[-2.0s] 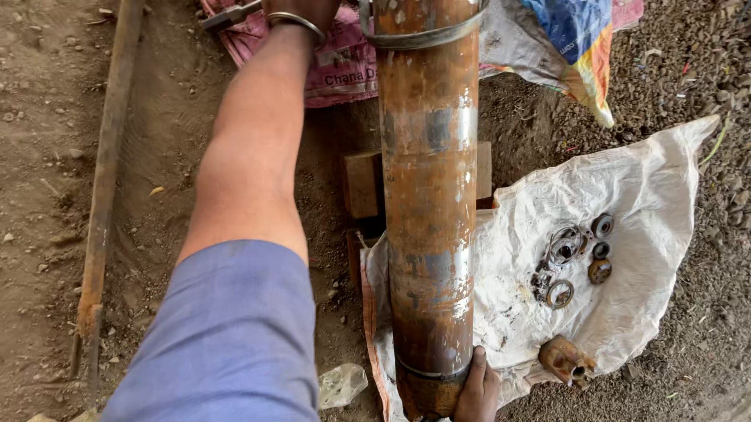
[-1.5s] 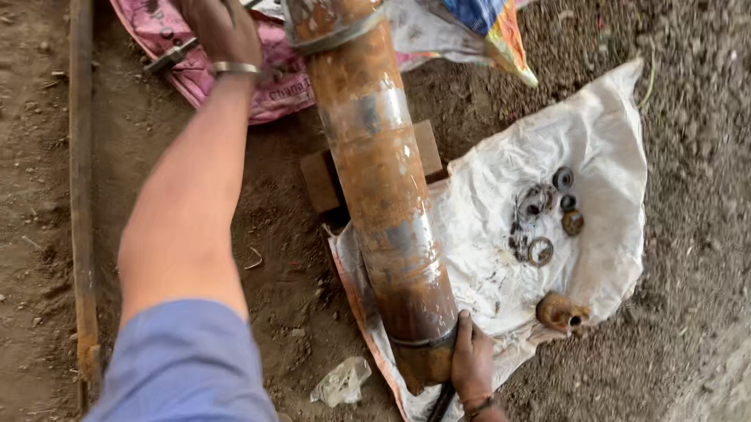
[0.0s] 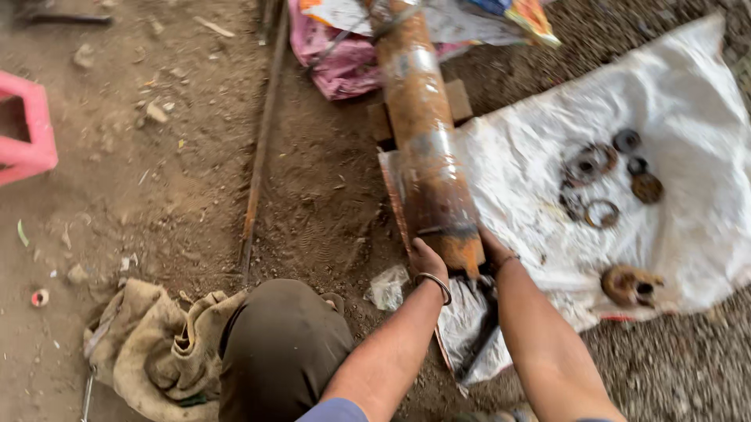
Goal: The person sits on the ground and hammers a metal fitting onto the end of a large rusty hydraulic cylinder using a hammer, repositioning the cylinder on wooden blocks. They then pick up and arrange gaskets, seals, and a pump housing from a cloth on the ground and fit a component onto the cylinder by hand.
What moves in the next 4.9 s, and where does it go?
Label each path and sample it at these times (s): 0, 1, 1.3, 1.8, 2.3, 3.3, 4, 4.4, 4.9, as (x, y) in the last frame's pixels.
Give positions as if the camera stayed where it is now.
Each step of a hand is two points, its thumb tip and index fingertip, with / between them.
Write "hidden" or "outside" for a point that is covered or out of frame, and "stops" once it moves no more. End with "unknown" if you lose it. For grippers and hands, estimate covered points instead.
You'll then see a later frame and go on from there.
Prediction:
large rusty metal cylinder: (422, 123) (439, 126) (432, 117) (437, 116) (444, 145) (449, 176) (444, 175) (446, 159) (436, 164)
left hand: (413, 232)/(418, 239) (423, 233)/(432, 246) (428, 236)/(452, 256) (434, 239)/(451, 250) (437, 244)/(444, 252) (432, 246)/(448, 247) (429, 251)/(449, 248) (428, 242)/(446, 249) (421, 243)/(435, 242)
right hand: (462, 214)/(441, 230) (492, 213)/(476, 230) (477, 213)/(460, 231) (485, 211)/(468, 221) (478, 228)/(463, 244) (480, 226)/(464, 240) (479, 227)/(459, 239) (478, 230)/(462, 239) (507, 253)/(496, 272)

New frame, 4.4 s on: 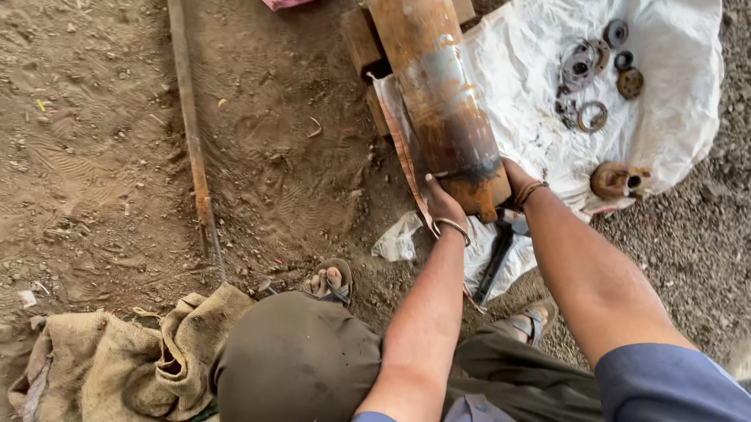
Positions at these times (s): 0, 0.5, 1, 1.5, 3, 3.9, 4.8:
large rusty metal cylinder: (432, 73) (418, 80) (413, 65) (417, 14) (387, 39) (429, 84) (448, 125)
left hand: (425, 174)/(437, 178) (416, 177)/(423, 172) (411, 171)/(394, 185) outside outside (597, 86)/(578, 42) (646, 326)/(629, 321)
right hand: (479, 152)/(461, 164) (509, 171)/(497, 192) (523, 191)/(521, 206) (434, 184)/(490, 138) (440, 191)/(473, 167) (433, 173)/(447, 172) (448, 174)/(446, 183)

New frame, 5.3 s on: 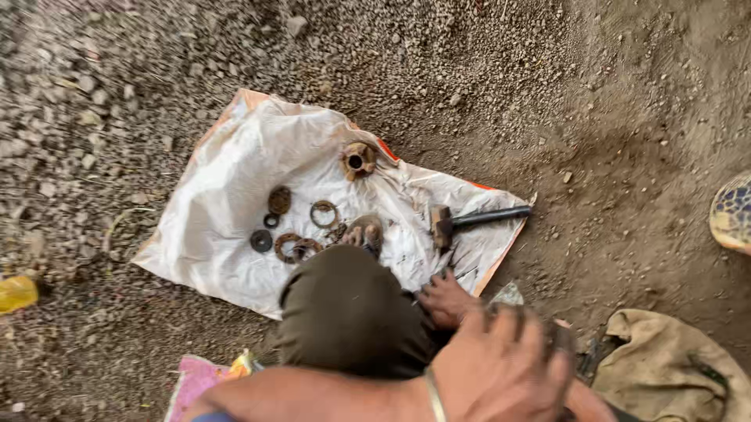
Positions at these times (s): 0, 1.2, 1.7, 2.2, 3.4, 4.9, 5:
large rusty metal cylinder: hidden hidden hidden (456, 295) (453, 310) (443, 316) (443, 317)
dark round flanged metal fitting: hidden (347, 233) (327, 228) (281, 205) (266, 214) stops
left hand: (552, 380)/(551, 329) (345, 231)/(340, 230) (331, 221)/(328, 220) (285, 202)/(279, 195) (277, 206)/(263, 207) (274, 209)/(267, 206) (276, 210)/(269, 210)
right hand: (433, 309)/(424, 296) (482, 315)/(482, 311) (482, 318)/(480, 313) (478, 305)/(476, 300) (474, 310)/(473, 303) (467, 311)/(468, 306) (466, 311)/(467, 305)

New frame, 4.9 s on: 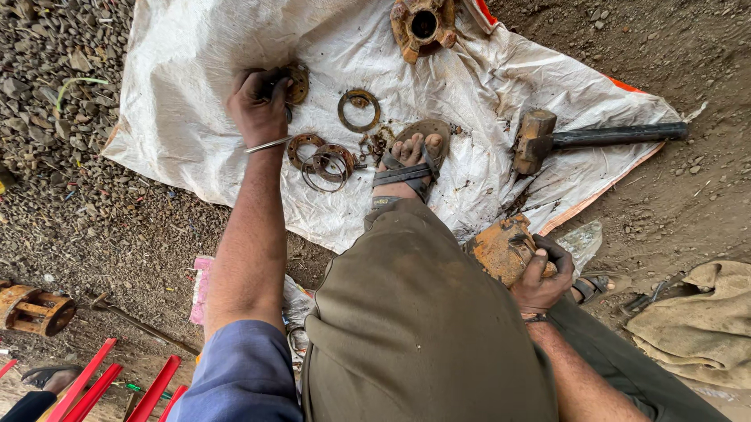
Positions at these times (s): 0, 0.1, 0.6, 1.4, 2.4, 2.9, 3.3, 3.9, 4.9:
large rusty metal cylinder: (505, 250) (505, 252) (503, 252) (503, 252) (504, 253) (505, 253) (506, 252) (473, 279) (473, 279)
dark round flanged metal fitting: (269, 86) (270, 89) (268, 85) (349, 115) (307, 113) (314, 115) (319, 115) (545, 123) (521, 215)
left hand: (284, 81)/(274, 76) (287, 83)/(277, 84) (278, 84)/(277, 78) (364, 111)/(355, 108) (298, 88)/(306, 95) (299, 96)/(308, 87) (303, 96)/(318, 99) (589, 139)/(555, 135) (512, 194)/(483, 195)
right hand: (540, 252)/(540, 242) (539, 252)/(539, 241) (542, 253)/(540, 244) (541, 254)/(541, 242) (542, 253)/(541, 245) (541, 255)/(542, 246) (542, 254)/(542, 244) (539, 241)/(535, 237) (540, 218)/(519, 212)

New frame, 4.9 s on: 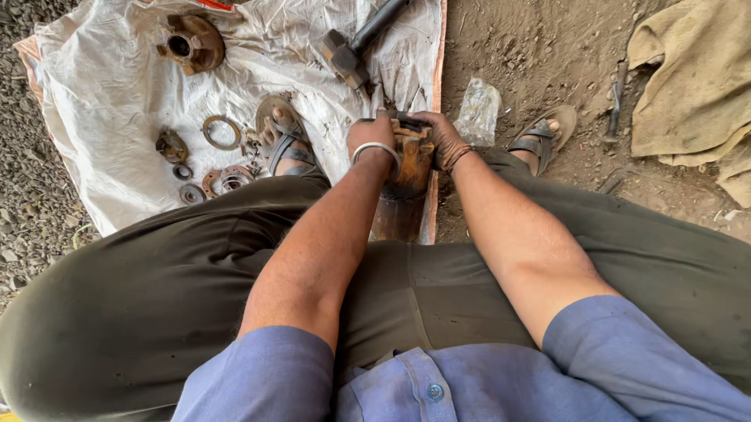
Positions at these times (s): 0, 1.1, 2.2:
large rusty metal cylinder: (401, 199) (417, 198) (394, 205)
dark round flanged metal fitting: (405, 121) (389, 124) (399, 127)
left hand: (383, 109)/(375, 129) (403, 116)/(371, 133) (416, 119)/(417, 129)
right hand: (409, 110)/(396, 119) (382, 101)/(370, 103) (408, 113)/(428, 127)

